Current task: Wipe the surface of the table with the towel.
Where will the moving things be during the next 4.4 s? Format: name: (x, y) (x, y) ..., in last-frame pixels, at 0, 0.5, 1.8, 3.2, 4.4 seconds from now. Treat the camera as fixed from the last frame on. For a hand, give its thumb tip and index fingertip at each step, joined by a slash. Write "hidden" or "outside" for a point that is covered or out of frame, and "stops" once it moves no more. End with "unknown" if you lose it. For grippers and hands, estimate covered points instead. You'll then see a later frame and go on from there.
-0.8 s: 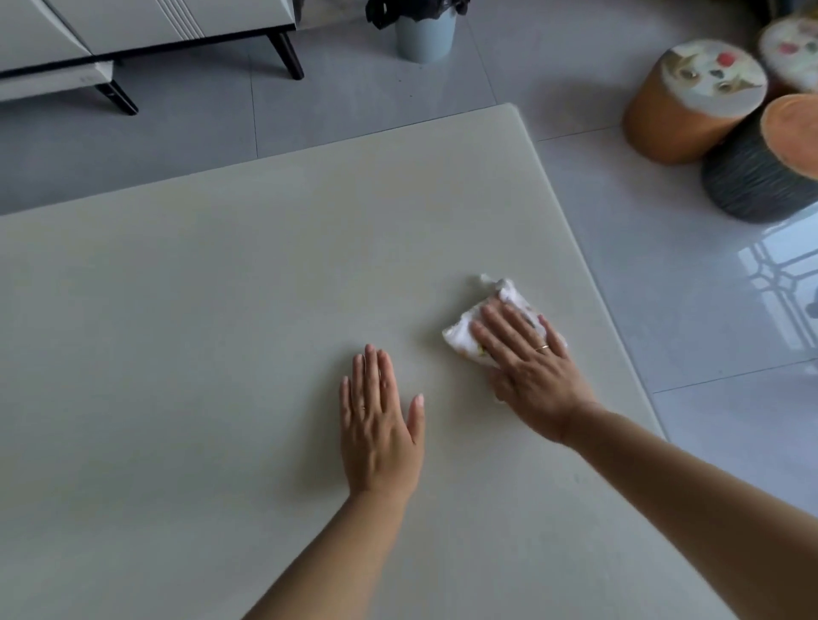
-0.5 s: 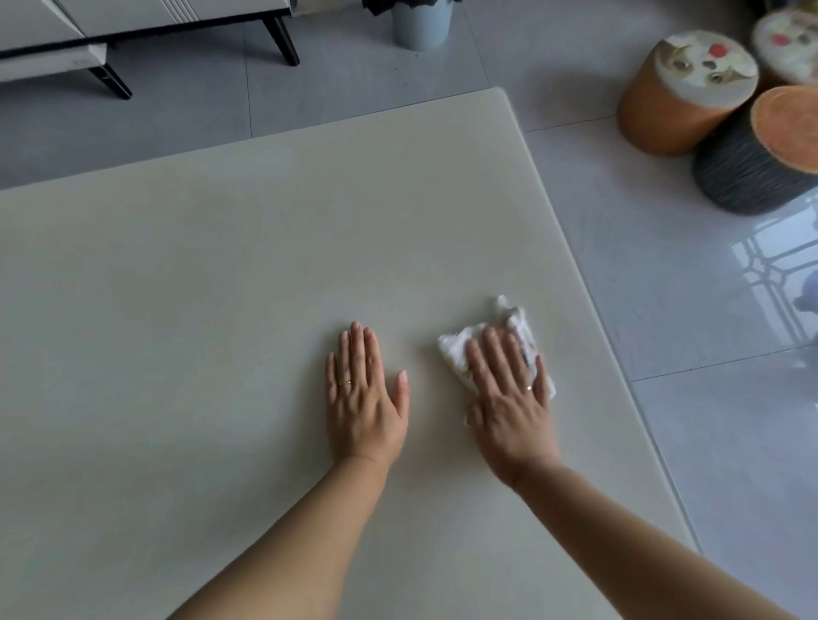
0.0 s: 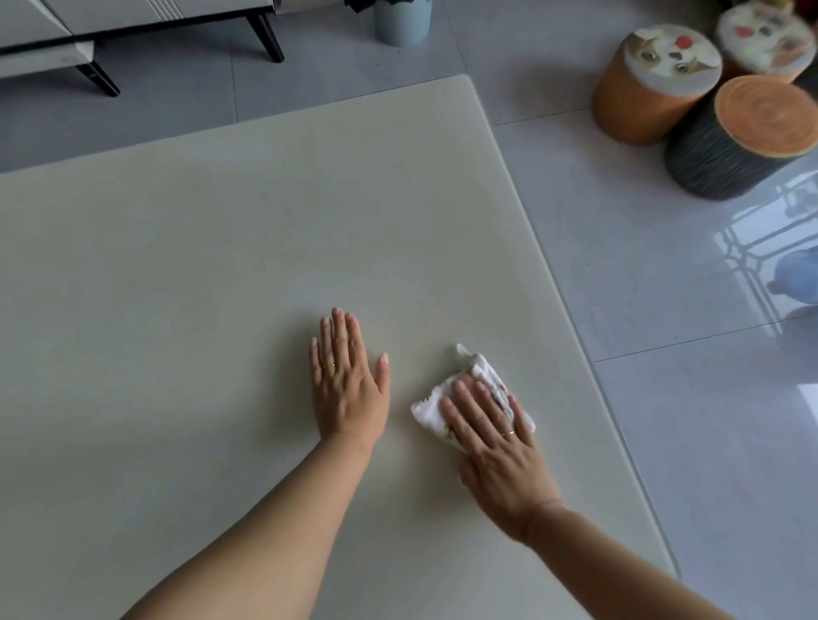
white patterned towel: (473, 403) (511, 499) (543, 405) (475, 211) (463, 116)
left hand: (379, 354)/(344, 321) (422, 428)/(386, 392) (457, 380)/(424, 339) (405, 256)/(379, 227) (400, 191)/(371, 164)
right hand: (464, 457)/(449, 396) (511, 557)/(485, 494) (516, 440)/(523, 384) (445, 231)/(462, 186) (446, 140)/(446, 102)

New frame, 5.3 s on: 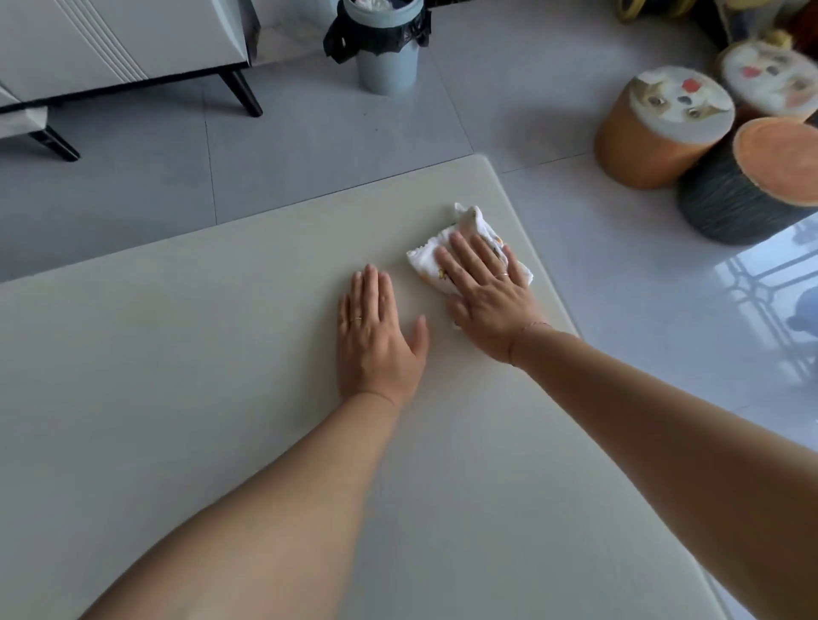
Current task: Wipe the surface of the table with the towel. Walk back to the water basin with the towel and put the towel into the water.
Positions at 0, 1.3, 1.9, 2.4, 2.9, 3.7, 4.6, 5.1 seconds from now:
white patterned towel: (468, 257) outside outside hidden hidden outside outside outside
left hand: (416, 318)/(378, 275) outside outside unknown
right hand: (453, 294)/(444, 243) outside outside unknown

